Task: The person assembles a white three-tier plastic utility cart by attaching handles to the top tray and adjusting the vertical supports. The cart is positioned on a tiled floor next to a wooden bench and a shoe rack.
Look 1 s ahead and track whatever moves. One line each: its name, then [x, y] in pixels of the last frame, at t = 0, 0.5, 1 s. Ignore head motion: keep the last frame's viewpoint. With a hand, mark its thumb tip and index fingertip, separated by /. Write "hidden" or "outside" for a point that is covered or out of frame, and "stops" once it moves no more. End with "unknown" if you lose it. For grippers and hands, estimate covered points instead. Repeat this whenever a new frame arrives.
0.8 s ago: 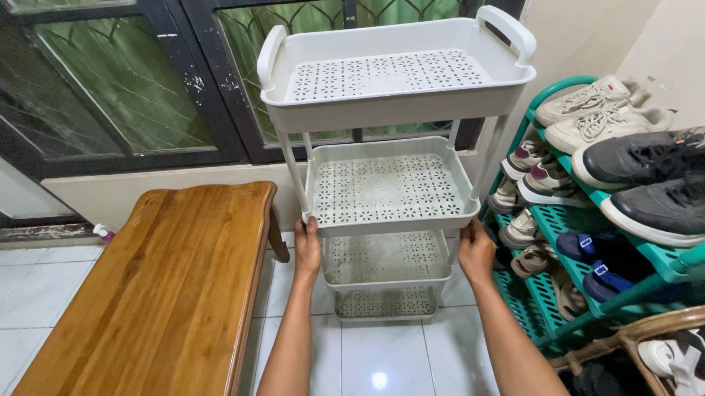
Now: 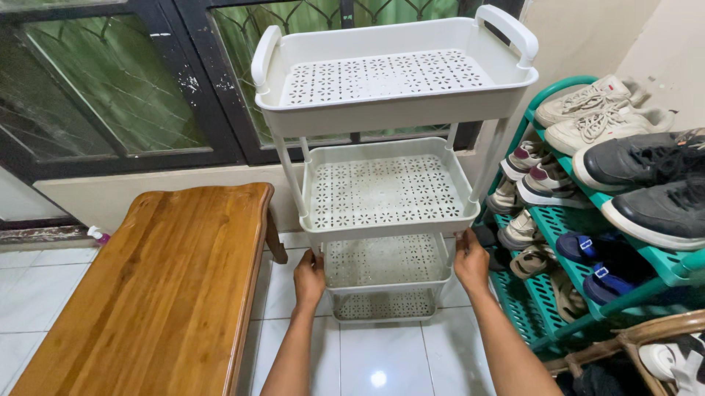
left hand: [320, 256]/[318, 253] [319, 258]/[309, 248] [372, 240]/[372, 218]
right hand: [459, 236]/[464, 226] [459, 237]/[467, 225] [408, 240]/[409, 217]

